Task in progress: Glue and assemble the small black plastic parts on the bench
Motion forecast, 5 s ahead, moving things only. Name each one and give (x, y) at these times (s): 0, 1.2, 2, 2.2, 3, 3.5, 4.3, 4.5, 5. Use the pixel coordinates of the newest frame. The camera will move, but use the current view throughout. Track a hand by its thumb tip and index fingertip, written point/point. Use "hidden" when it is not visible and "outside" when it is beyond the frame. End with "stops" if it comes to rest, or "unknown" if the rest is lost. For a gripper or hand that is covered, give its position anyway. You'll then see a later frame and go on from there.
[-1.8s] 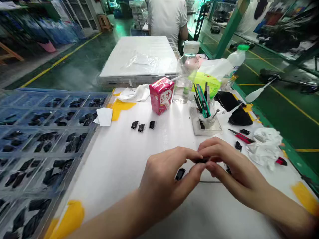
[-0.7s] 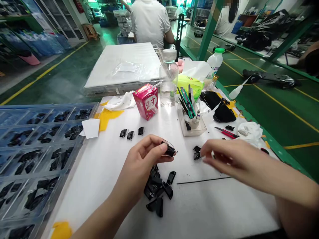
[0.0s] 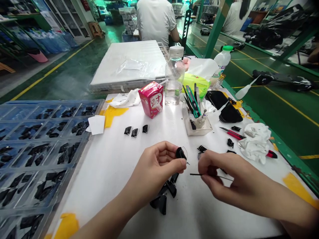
small black plastic part with wire: (181, 155) (188, 160) (188, 162) (188, 163) (181, 151) stops
thin black rod with yellow tip: (214, 176) (199, 159) hidden hidden (195, 199) (189, 192) (219, 185) stops
small black plastic piece: hidden hidden hidden hidden (221, 162) (232, 165) (229, 165) stops
left hand: (189, 161)/(181, 156) (191, 167)/(197, 163) (188, 168)/(194, 169) (187, 170)/(193, 171) (182, 150)/(182, 150) (181, 149)/(181, 156) (181, 151)/(182, 155) (182, 149)/(184, 155) (182, 148)/(185, 152)
right hand: (207, 176)/(208, 182) (201, 160)/(197, 161) (198, 162)/(192, 158) (197, 162)/(191, 158) (198, 200)/(199, 207) (193, 192)/(196, 199) (217, 180)/(216, 184) (230, 166)/(224, 159) (227, 167)/(230, 169)

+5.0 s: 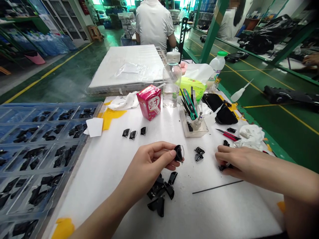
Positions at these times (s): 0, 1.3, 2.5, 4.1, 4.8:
small black plastic part with wire: (178, 153) (153, 136) (113, 138) stops
small black plastic part with wire: hidden hidden hidden (181, 159) (186, 164)
white glue squeeze bottle: (211, 119) (211, 119) (211, 119) (280, 155) (246, 174)
small black plastic piece: (224, 166) (177, 151) stops
left hand: (179, 149)/(182, 153) (155, 132)/(156, 135) (148, 164)/(159, 161) (190, 167)/(188, 157) (193, 171)/(194, 159)
right hand: (223, 168)/(226, 170) (201, 147)/(188, 144) (199, 149)/(192, 147) (260, 144)/(249, 140) (223, 173)/(206, 170)

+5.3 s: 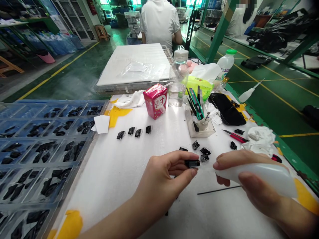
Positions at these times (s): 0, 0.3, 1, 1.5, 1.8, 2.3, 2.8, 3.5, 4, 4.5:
small black plastic part with wire: (192, 163) (192, 164) (193, 164) (193, 165) (193, 166) (194, 165) (193, 165) (191, 162) (179, 148) (173, 142)
white glue squeeze bottle: (259, 177) (260, 177) (261, 178) (266, 178) (265, 178) (267, 179) (273, 177) (298, 145) (219, 121) (212, 125)
left hand: (198, 170)/(200, 159) (198, 170)/(200, 159) (199, 171)/(200, 161) (199, 172)/(200, 162) (200, 172)/(201, 162) (200, 173)/(201, 164) (199, 171)/(200, 162) (198, 169)/(197, 160) (187, 153)/(184, 144) (180, 147)/(179, 139)
right hand: (237, 175)/(215, 171) (235, 176)/(216, 172) (235, 176)/(217, 172) (244, 176)/(221, 172) (244, 177)/(220, 172) (248, 174)/(221, 171) (249, 169)/(225, 172) (284, 148)/(256, 143) (214, 124)/(216, 119) (230, 112)/(234, 116)

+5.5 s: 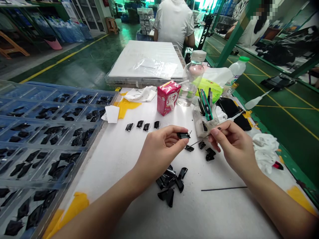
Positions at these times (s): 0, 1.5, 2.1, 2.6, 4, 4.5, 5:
small black plastic part with wire: (183, 135) (183, 135) (182, 135) (182, 134) (197, 149) (198, 151) (203, 153)
small black plastic piece: (189, 148) (189, 148) (189, 148) (191, 156) hidden hidden hidden
slim metal pick tool: (203, 139) (216, 119) stops
left hand: (191, 140)/(189, 133) (189, 140)/(188, 134) (189, 139)/(188, 133) (188, 139)/(187, 132) (195, 155)/(203, 146) (196, 157)/(207, 151) (198, 157)/(211, 152)
right hand: (212, 130)/(216, 136) (230, 124)/(234, 116) (202, 153)/(192, 145) (201, 160)/(187, 153) (216, 155)/(207, 154) (217, 155)/(207, 155) (215, 156)/(209, 158)

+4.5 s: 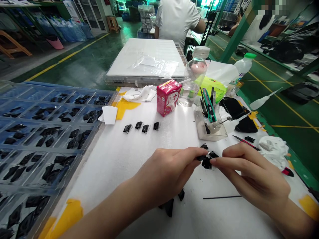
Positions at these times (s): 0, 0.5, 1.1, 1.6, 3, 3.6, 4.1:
small black plastic part with wire: (201, 158) (206, 160) (209, 164) (212, 166) (206, 165) (208, 174) (199, 157)
left hand: (199, 164)/(210, 158) (201, 165)/(215, 159) (203, 168)/(213, 166) (206, 170)/(214, 168) (210, 157)/(207, 168) (211, 166)/(209, 178) (197, 152)/(201, 158)
right hand: (221, 161)/(211, 163) (219, 163)/(213, 166) (219, 163)/(213, 166) (225, 166)/(216, 168) (211, 174)/(207, 160) (220, 176)/(205, 180) (209, 185)/(206, 171)

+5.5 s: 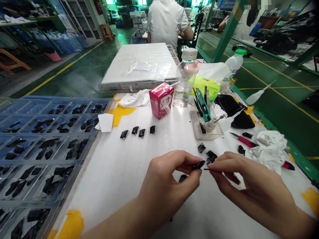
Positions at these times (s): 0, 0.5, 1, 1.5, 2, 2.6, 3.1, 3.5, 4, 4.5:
small black plastic part with wire: (199, 165) (199, 166) (202, 167) (207, 170) (201, 163) (197, 161) (198, 164) (198, 164) (200, 167) (191, 155)
thin black rod with yellow tip: (219, 171) (215, 172) (246, 189) (235, 191) (229, 185) (207, 160) hidden hidden hidden (223, 170)
left hand: (197, 172)/(204, 168) (195, 170)/(205, 165) (202, 171)/(207, 167) (201, 175)/(205, 175) (202, 171)/(201, 166) (198, 169)/(199, 162) (196, 173)/(199, 166) (195, 173)/(198, 166) (203, 172)/(204, 169) (191, 154)/(187, 156)
right hand: (216, 172)/(212, 177) (216, 172)/(211, 176) (220, 174)/(217, 169) (217, 172)/(208, 168) (214, 175)/(211, 160) (216, 165)/(207, 162) (211, 164)/(204, 163) (210, 165)/(202, 160) (210, 165)/(206, 167) (202, 204)/(199, 215)

